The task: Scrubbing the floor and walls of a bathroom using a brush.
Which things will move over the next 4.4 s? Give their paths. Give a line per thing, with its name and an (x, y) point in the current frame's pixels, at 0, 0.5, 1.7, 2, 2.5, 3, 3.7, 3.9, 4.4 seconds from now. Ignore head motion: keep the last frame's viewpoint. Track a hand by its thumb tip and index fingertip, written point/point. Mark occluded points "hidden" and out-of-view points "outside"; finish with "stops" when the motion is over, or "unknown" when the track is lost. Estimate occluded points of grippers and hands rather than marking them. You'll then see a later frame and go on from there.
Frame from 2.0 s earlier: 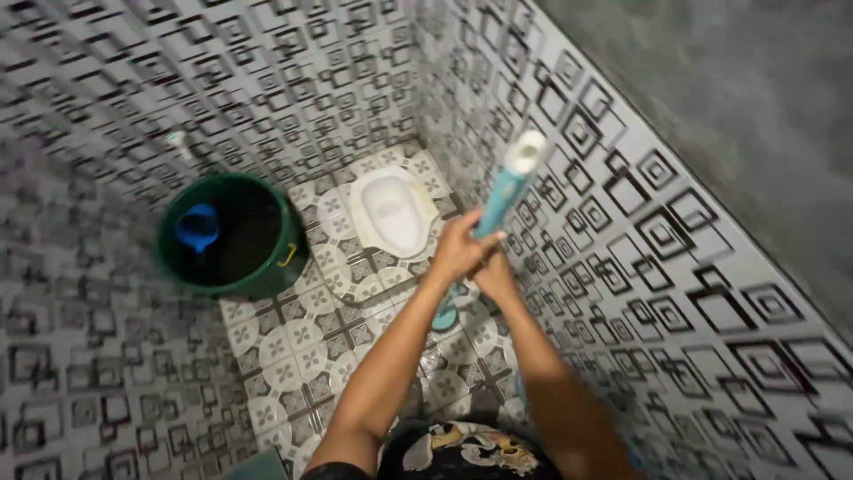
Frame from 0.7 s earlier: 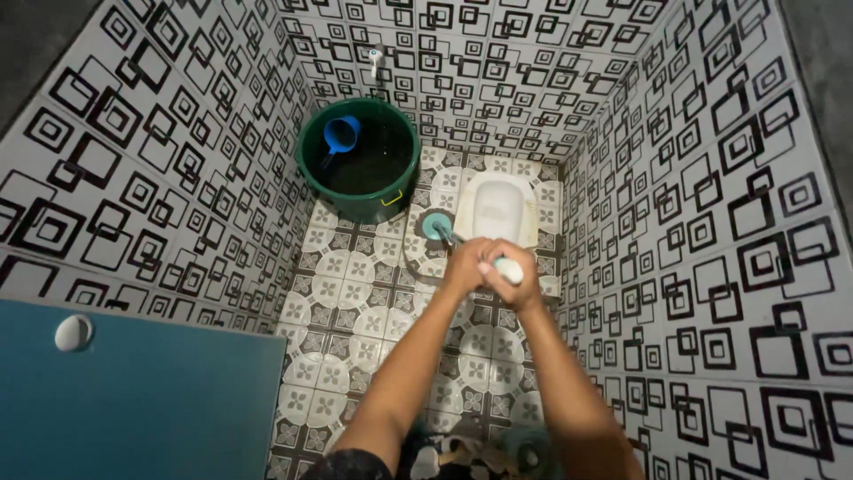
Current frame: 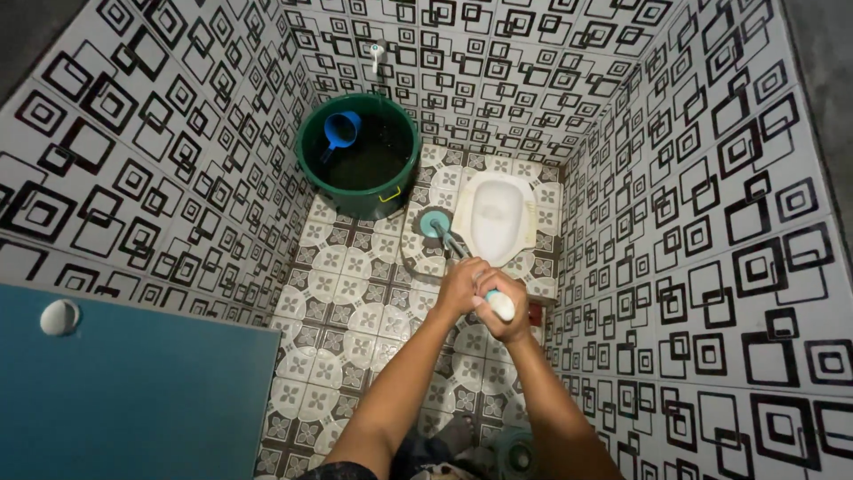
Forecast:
teal long-handled spin mop: (462, 253) (463, 261) (423, 153) (420, 144) (422, 140) (431, 140) (436, 147) (433, 144) (424, 149)
left hand: (490, 290)/(486, 274) (490, 295)/(485, 285) (444, 198)/(450, 178) (438, 191)/(442, 167) (440, 178)/(446, 168) (446, 182)/(450, 172) (460, 198)/(459, 183) (455, 195)/(457, 178) (446, 194)/(447, 180)
right hand: (476, 300)/(485, 298) (474, 312)/(480, 308) (412, 182)/(417, 179) (407, 175)/(411, 172) (410, 167)/(413, 168) (422, 164)/(426, 163) (441, 175)/(443, 173) (437, 176)/(440, 175) (428, 178)/(430, 175)

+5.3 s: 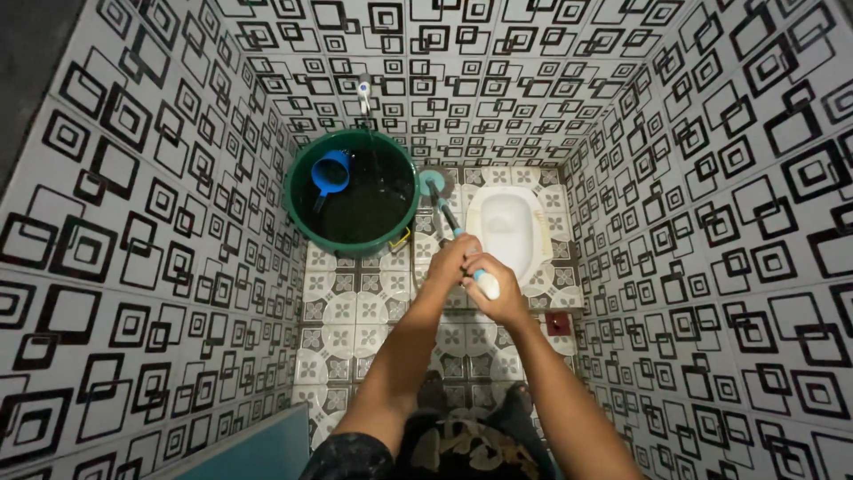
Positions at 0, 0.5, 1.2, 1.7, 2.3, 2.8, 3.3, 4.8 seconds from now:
teal long-handled spin mop: (458, 232) (457, 235) (475, 237) (479, 232) (484, 232) (468, 234) (459, 239) (514, 378)
left hand: (472, 263)/(478, 252) (478, 272)/(478, 259) (497, 273)/(498, 260) (497, 264)/(500, 259) (500, 268)/(499, 262) (487, 272)/(490, 260) (486, 276)/(482, 266) (535, 407)/(536, 393)
right hand: (467, 281)/(470, 274) (470, 282)/(473, 278) (484, 281)/(487, 275) (494, 280)/(494, 283) (498, 291)/(497, 290) (487, 282)/(491, 288) (482, 288)/(485, 293) (534, 439)/(534, 439)

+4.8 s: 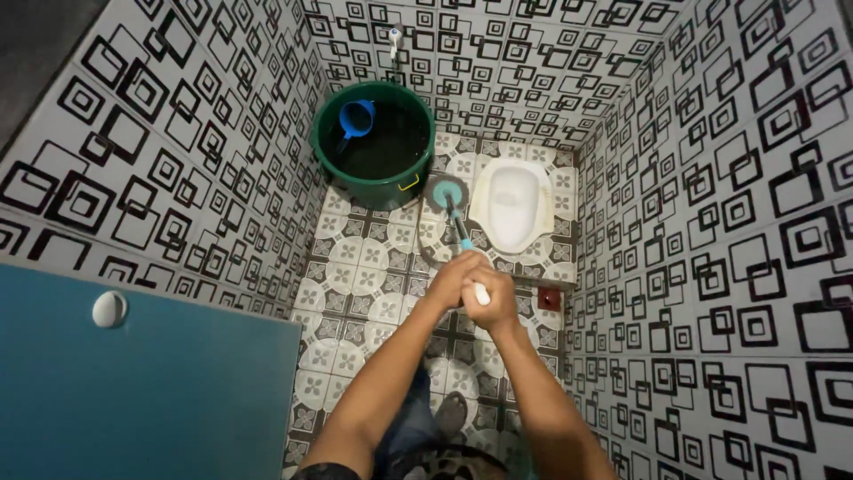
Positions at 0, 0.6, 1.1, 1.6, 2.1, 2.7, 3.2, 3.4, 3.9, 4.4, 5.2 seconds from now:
teal long-handled spin mop: (465, 243) (466, 241) (435, 228) (405, 214) (388, 215) (377, 217) (386, 223) (384, 226) (417, 237) (443, 260) (482, 296)
left hand: (481, 279)/(486, 268) (483, 277)/(486, 268) (449, 268)/(451, 260) (423, 255)/(427, 242) (415, 257)/(409, 246) (396, 257)/(403, 246) (402, 260)/(404, 254) (406, 267)/(412, 254) (431, 276)/(436, 271) (461, 297)/(460, 293) (504, 341)/(500, 328)
right hand: (467, 282)/(468, 284) (464, 279)/(466, 279) (427, 269)/(427, 268) (397, 242)/(398, 243) (388, 244)/(386, 245) (368, 242)/(370, 243) (370, 258)/(373, 257) (371, 254)/(374, 256) (400, 280)/(404, 281) (441, 309)/(443, 313) (498, 357)/(499, 361)

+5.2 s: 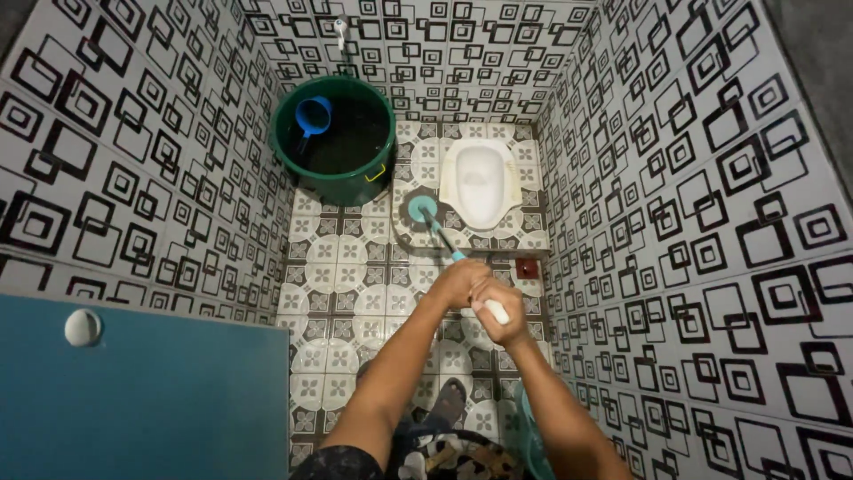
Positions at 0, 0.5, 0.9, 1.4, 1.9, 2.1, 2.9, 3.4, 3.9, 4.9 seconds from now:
teal long-handled spin mop: (456, 253) (461, 267) (466, 266) (495, 269) (514, 279) (503, 274) (488, 276) (580, 298) (620, 290) (612, 247)
left hand: (484, 296)/(478, 284) (497, 306)/(489, 295) (502, 300)/(493, 296) (528, 315)/(521, 301) (547, 313)/(556, 276) (521, 311)/(531, 296) (516, 308)/(525, 296) (600, 331)/(617, 326) (633, 327)/(648, 322) (625, 289)/(621, 279)
right hand: (477, 304)/(479, 308) (490, 319)/(494, 323) (494, 314)/(494, 314) (531, 317)/(529, 325) (557, 326)/(552, 332) (546, 328)/(548, 334) (545, 329)/(545, 335) (669, 361)/(662, 368) (716, 356)/(708, 360) (668, 285)/(661, 293)

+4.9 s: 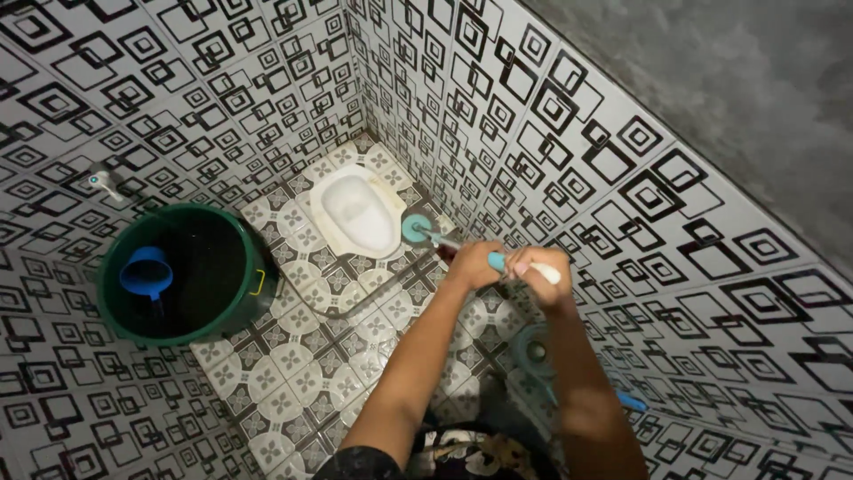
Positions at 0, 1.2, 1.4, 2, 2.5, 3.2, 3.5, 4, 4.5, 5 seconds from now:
teal long-handled spin mop: (467, 249) (528, 235) (531, 231) (533, 238) (537, 238) (543, 242) (541, 234) (534, 231) (534, 235) (549, 242)
left hand: (507, 264)/(499, 257) (565, 245)/(557, 232) (562, 247)/(551, 235) (563, 255)/(550, 245) (570, 251)/(555, 241) (574, 249)/(564, 238) (574, 240)/(562, 234) (565, 253)/(551, 241) (556, 250)/(545, 233) (583, 253)/(563, 240)
right hand: (521, 267)/(521, 276) (613, 244)/(613, 254) (600, 258)/(598, 262) (591, 263)/(598, 268) (602, 261)/(602, 261) (621, 236)/(622, 248) (609, 243)/(609, 253) (595, 260)/(595, 266) (593, 262)/(590, 264) (617, 253)/(613, 264)

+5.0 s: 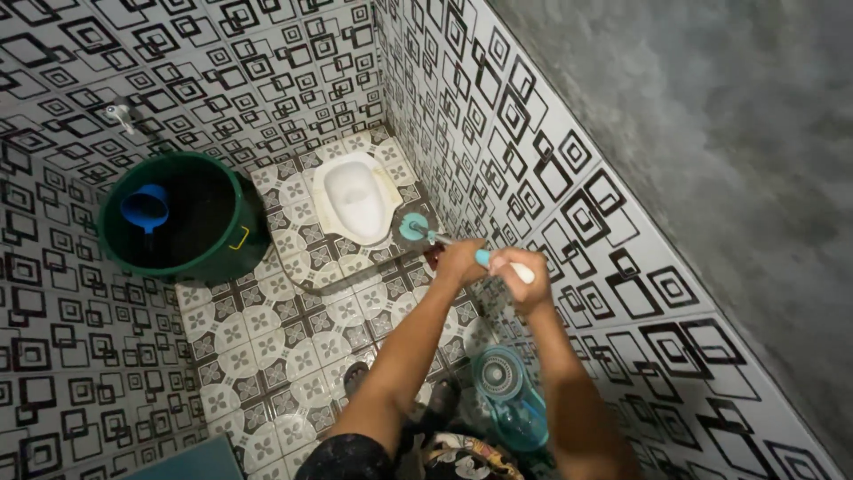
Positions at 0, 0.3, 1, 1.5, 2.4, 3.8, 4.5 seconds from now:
teal long-handled spin mop: (456, 245) (467, 243) (462, 249) (411, 261) (270, 298) (282, 293) (279, 284)
left hand: (496, 266)/(483, 251) (504, 262)/(496, 253) (500, 279)/(493, 263) (446, 296)/(442, 280) (314, 304)/(319, 294) (328, 305)/(335, 292) (326, 298)/(333, 287)
right hand: (498, 263)/(496, 273) (513, 268)/(508, 272) (497, 278)/(496, 283) (418, 301)/(426, 308) (227, 322)/(237, 328) (282, 324)/(292, 327) (277, 317)/(287, 325)

